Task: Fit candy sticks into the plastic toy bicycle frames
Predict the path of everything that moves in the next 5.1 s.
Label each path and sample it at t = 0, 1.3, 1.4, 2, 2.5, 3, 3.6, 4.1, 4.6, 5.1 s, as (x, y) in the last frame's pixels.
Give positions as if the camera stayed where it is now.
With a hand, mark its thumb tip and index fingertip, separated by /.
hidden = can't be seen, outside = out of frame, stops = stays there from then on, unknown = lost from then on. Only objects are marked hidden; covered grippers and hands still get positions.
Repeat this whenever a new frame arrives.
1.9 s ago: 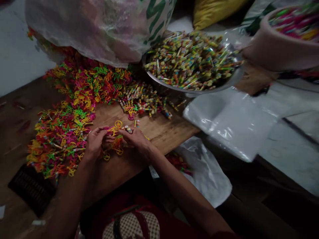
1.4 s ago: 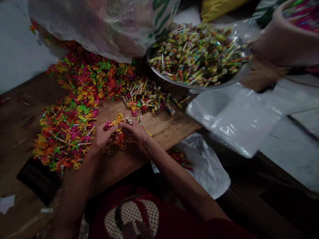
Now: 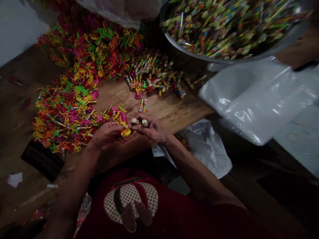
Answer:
bunch of wrapped candy sticks: (140, 122) (135, 132) (148, 119) (140, 101) (170, 101) (149, 110) (177, 106) (193, 134) (217, 137) (148, 117)
yellow toy bicycle: (125, 130) (128, 137) (113, 132) hidden hidden hidden hidden hidden hidden hidden
yellow toy bicycle frame: (149, 116) (149, 116) (149, 116) (149, 116) (146, 115) (135, 116) (145, 114) (162, 130) hidden hidden
left hand: (126, 128)/(126, 130) (131, 137)/(125, 139) (113, 132)/(108, 134) (133, 122)/(133, 123) (144, 117)/(142, 115) (139, 121)/(133, 116) (150, 117)/(140, 113) (167, 129)/(165, 126) unknown
right hand: (128, 129)/(133, 128) (139, 137)/(133, 137) (147, 123)/(143, 121) (139, 103)/(142, 98) (163, 103)/(162, 106) (140, 115)/(142, 119) (163, 108)/(159, 111) (181, 133)/(181, 138) (203, 137)/(203, 140) (146, 122)/(143, 121)

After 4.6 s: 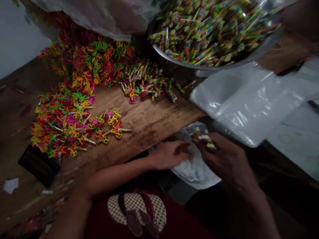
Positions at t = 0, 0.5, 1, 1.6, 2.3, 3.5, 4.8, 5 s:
bunch of wrapped candy sticks: (204, 139) (142, 122) (138, 118) (128, 119) (139, 122) (139, 130) (123, 134) (118, 133)
yellow and lime toy bicycle: hidden hidden (101, 113) (117, 118) (121, 121) (123, 128) (110, 133) hidden
right hand: (191, 139)/(193, 143) (140, 126)/(138, 125) (133, 119)/(130, 114) (126, 121)/(121, 118) (130, 122)/(128, 122) (131, 131)/(130, 131) (125, 138)/(122, 137) (121, 137)/(118, 137)

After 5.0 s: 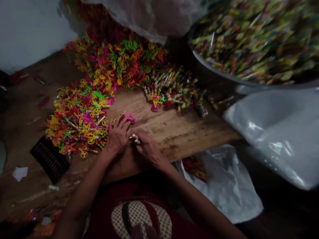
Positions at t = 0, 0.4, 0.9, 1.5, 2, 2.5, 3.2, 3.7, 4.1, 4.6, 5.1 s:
bunch of wrapped candy sticks: (136, 139) (133, 113) (109, 102) (136, 119) (129, 123) (135, 122) (152, 135) (229, 173) (177, 137) (153, 133) (157, 136)
pink toy bicycle: (128, 118) (110, 128) (105, 131) (97, 136) (97, 136) (97, 136) hidden hidden hidden hidden hidden
pink toy bicycle: hidden hidden (109, 108) (110, 114) (110, 114) (110, 114) hidden hidden hidden hidden hidden
green toy bicycle: hidden (97, 98) (97, 98) (97, 98) (97, 98) (102, 99) (112, 105) (149, 115) (159, 133) (142, 131) (133, 126)
left hand: (131, 130)/(133, 123) (108, 135)/(112, 133) (95, 133)/(98, 133) (100, 117)/(102, 111) (97, 115)/(99, 111) (103, 100)/(104, 97) (112, 104)/(113, 104) (148, 117)/(150, 116) (159, 126)/(155, 132) (144, 120)/(137, 128) (137, 124)/(134, 126)
right hand: (138, 143)/(135, 143) (130, 114)/(129, 116) (112, 102)/(113, 104) (136, 122)/(135, 121) (136, 125)/(133, 125) (138, 122)/(135, 122) (149, 138)/(148, 130) (223, 169)/(228, 173) (171, 140)/(170, 139) (142, 133)/(145, 137) (148, 137)/(146, 134)

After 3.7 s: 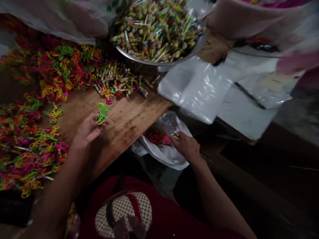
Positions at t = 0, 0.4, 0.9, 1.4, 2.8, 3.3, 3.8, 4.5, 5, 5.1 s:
bunch of wrapped candy sticks: (175, 136) (123, 124) (109, 127) (113, 128) (121, 126) (121, 128) (120, 126) (119, 123) (105, 122) (107, 119)
green toy bicycle: (102, 114) (113, 125) (100, 128) (91, 127) (104, 134) (107, 135) (103, 139) (70, 149) stops
lime and yellow toy bicycle: (54, 114) (54, 114) (54, 114) (54, 114) (54, 114) (54, 114) (54, 114) (57, 117) (76, 120) (89, 125)
left hand: (100, 115)/(102, 114) (111, 119)/(110, 125) (96, 119)/(96, 128) (92, 124)/(91, 127) (105, 135)/(107, 139) (108, 137)/(108, 139) (101, 139)/(100, 141) (60, 123)/(56, 119) (85, 125)/(83, 124) (96, 130)/(92, 130)
right hand: (171, 135)/(176, 136) (118, 127)/(121, 127) (98, 130)/(105, 133) (106, 132)/(106, 130) (109, 134)/(111, 136) (112, 135)/(120, 136) unknown

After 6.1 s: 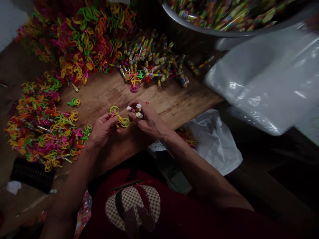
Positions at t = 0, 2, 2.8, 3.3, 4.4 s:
bunch of wrapped candy sticks: (137, 110) hidden (142, 114) (143, 116) (158, 108)
lime and yellow toy bicycle: (119, 117) (130, 135) (91, 129) stops
wrapped candy stick: (75, 87) (75, 87) (75, 87) (75, 91) (118, 95)
left hand: (123, 117)/(118, 116) (133, 134)/(126, 136) (76, 106)/(71, 101) (69, 88)/(64, 87) (112, 98)/(108, 94)

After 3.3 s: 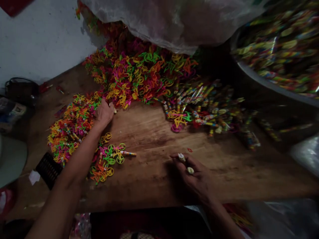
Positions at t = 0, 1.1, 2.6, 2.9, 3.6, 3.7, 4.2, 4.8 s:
bunch of wrapped candy sticks: (185, 163) (212, 164) (176, 124) (172, 135) (184, 147) (171, 148) (166, 149) (182, 166)
wrapped candy stick: (114, 109) (157, 126) (150, 129) stops
orange-yellow toy bicycle: (177, 119) (177, 119) (174, 113) (159, 133) (165, 146) (161, 149) (167, 148) (176, 147)
yellow toy bicycle: hidden hidden hidden hidden hidden (113, 108) (142, 138) (157, 156)
pink toy bicycle: hidden hidden hidden hidden hidden (119, 108) (152, 132) (152, 132)
left hand: (110, 105)/(105, 103) (151, 129)/(147, 122) (122, 107)/(122, 99) (115, 115)/(115, 103) unknown
right hand: (174, 158)/(170, 157) (202, 161)/(194, 156) (173, 125)/(178, 123) (171, 136)/(172, 131) (173, 147)/(171, 145) (165, 149)/(161, 147) (161, 148)/(154, 142) (167, 159)/(163, 152)

